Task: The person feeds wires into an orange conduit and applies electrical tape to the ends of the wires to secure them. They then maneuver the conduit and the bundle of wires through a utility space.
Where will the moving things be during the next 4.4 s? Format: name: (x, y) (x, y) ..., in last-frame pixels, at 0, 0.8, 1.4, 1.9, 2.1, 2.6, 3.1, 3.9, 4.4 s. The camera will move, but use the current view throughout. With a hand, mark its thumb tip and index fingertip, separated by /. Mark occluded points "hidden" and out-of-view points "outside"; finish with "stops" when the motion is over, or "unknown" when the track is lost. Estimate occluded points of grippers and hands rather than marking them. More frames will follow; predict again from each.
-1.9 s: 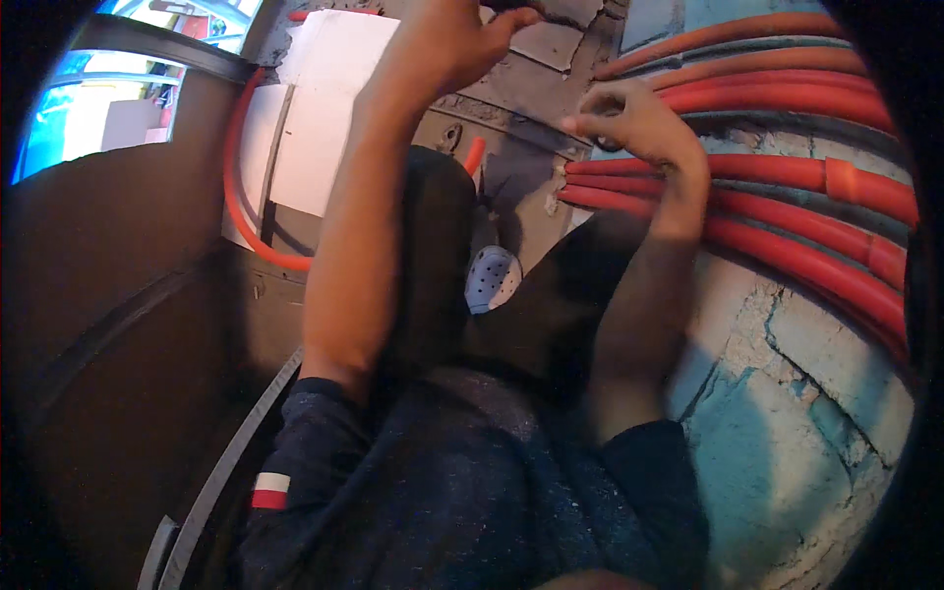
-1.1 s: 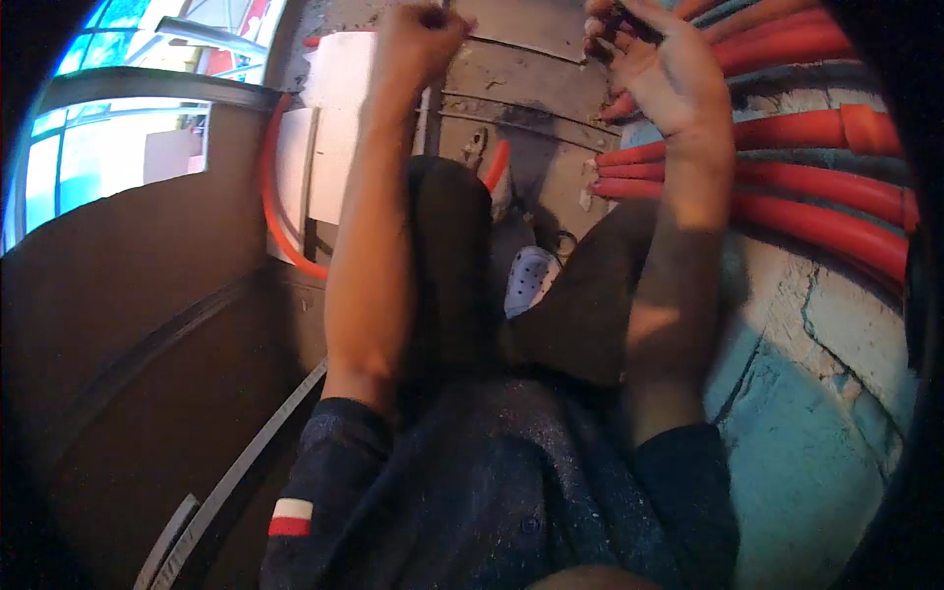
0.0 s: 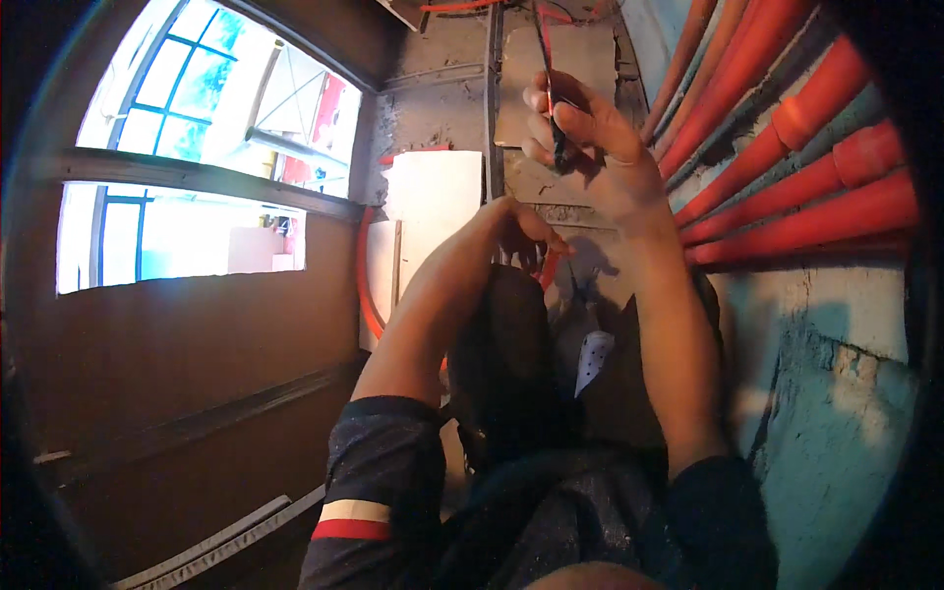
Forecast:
orange corrugated flexible conduit: (375, 327) (482, 250) (327, 230) (294, 200) (288, 208) (248, 225) (307, 238) (311, 247) (340, 265)
red and black wire bundle: (546, 62) (578, 28) outside outside outside (551, 17) (594, 13) (625, 1) (588, 29)
left hand: (570, 255)/(539, 271) (495, 66)/(514, 65) (617, 150)/(602, 129) (605, 156)/(596, 132) (594, 150)/(585, 131) (587, 159)/(579, 140) (590, 182)/(589, 163) (577, 175)/(577, 155) (567, 189)/(568, 173)
right hand: (561, 108)/(520, 82) (594, 62)/(568, 39) (600, 13)/outside (569, 30)/(559, 20) (583, 27)/(571, 22) (581, 45)/(565, 64) (631, 28)/(597, 51) (646, 54)/(626, 40) (615, 64)/(593, 62)

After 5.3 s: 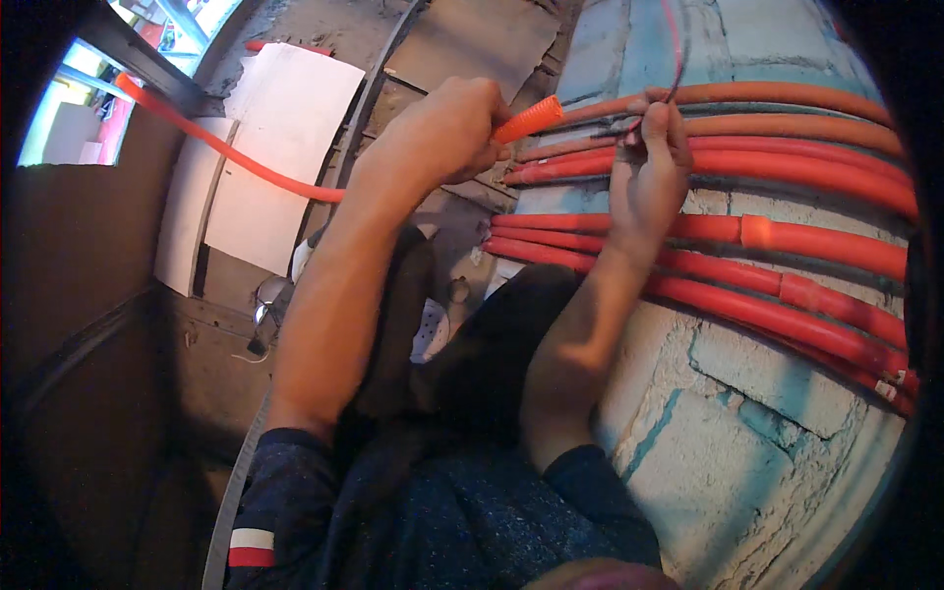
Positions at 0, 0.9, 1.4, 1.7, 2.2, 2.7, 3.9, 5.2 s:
orange corrugated flexible conduit: (327, 195) (335, 197) (308, 211) (309, 217) (329, 190) (330, 185) (309, 176) (304, 181)
red and black wire bundle: (679, 66) (646, 40) (665, 36) (630, 45) (670, 48) (638, 37) (664, 80) (681, 45)
left hand: (502, 143)/(500, 122) (554, 135)/(551, 111) (550, 152)/(549, 128) (552, 158)/(539, 142) (575, 144)/(559, 127) (571, 117)/(550, 110) (541, 175)/(506, 175) (537, 169)/(531, 147)
right hand: (658, 107)/(650, 89) (624, 83)/(601, 65) (654, 84)/(625, 69) (652, 76)/(614, 55) (676, 86)/(657, 86) (645, 61)/(617, 59) (683, 57)/(645, 41) (703, 66)/(666, 34)

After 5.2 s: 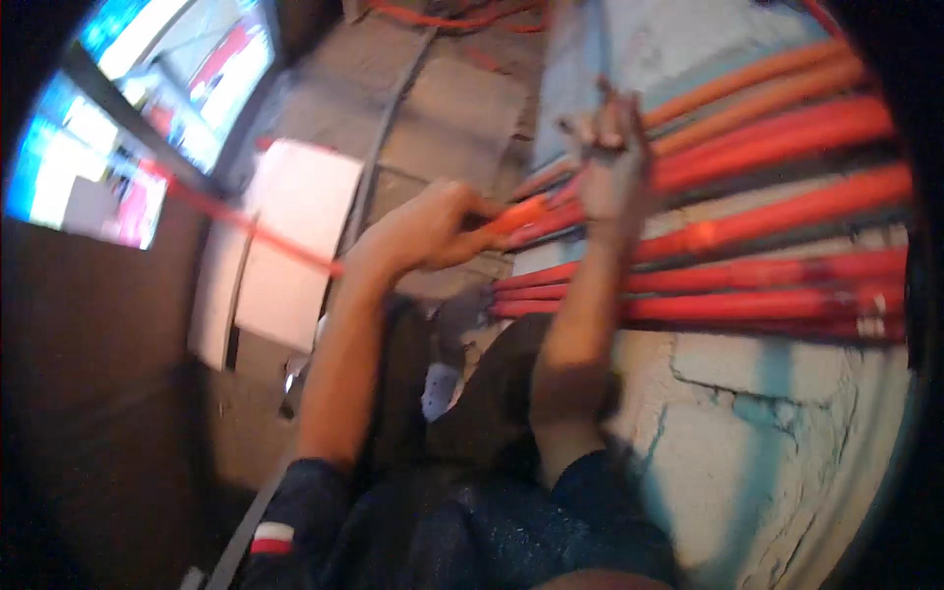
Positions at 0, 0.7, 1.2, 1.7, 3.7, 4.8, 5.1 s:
orange corrugated flexible conduit: (325, 265) (330, 270) (342, 241) (360, 228) (511, 290) (527, 222) (514, 245)
red and black wire bundle: (608, 96) (613, 88) (624, 98) (569, 103) outside outside outside
left hand: (508, 236)/(503, 218) (519, 234)/(508, 217) (507, 257)/(497, 241) (527, 209)/(514, 201) outside/(642, 22) outside outside
right hand: (627, 110)/(595, 90) (596, 117)/(564, 117) (631, 111)/(575, 103) (562, 124)/(536, 135) (613, 152)/(586, 137) (682, 44)/(637, 32) (651, 94)/(623, 72)

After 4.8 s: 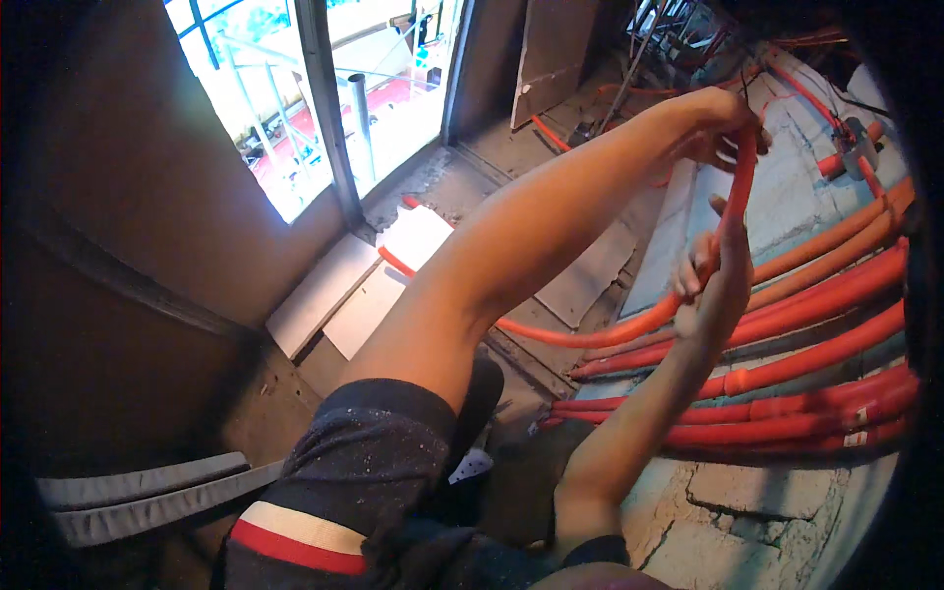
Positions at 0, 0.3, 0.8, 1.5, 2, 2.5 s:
orange corrugated flexible conduit: (597, 339) (583, 354) (628, 321) (635, 320) (660, 296) (648, 321)
red and black wire bundle: (755, 100) (734, 75) (776, 128) hidden hidden (446, 195)
left hand: (764, 127)/(759, 135) (751, 104)/(748, 116) (789, 122)/(771, 135) (792, 145)/(774, 145) (648, 336)/(646, 316) (400, 174)/(366, 181)
right hand: (738, 214)/(712, 201) (709, 253)/(696, 233) (751, 222)/(738, 199) (726, 270)/(707, 238) (697, 260)/(700, 233) (752, 295)/(749, 266)

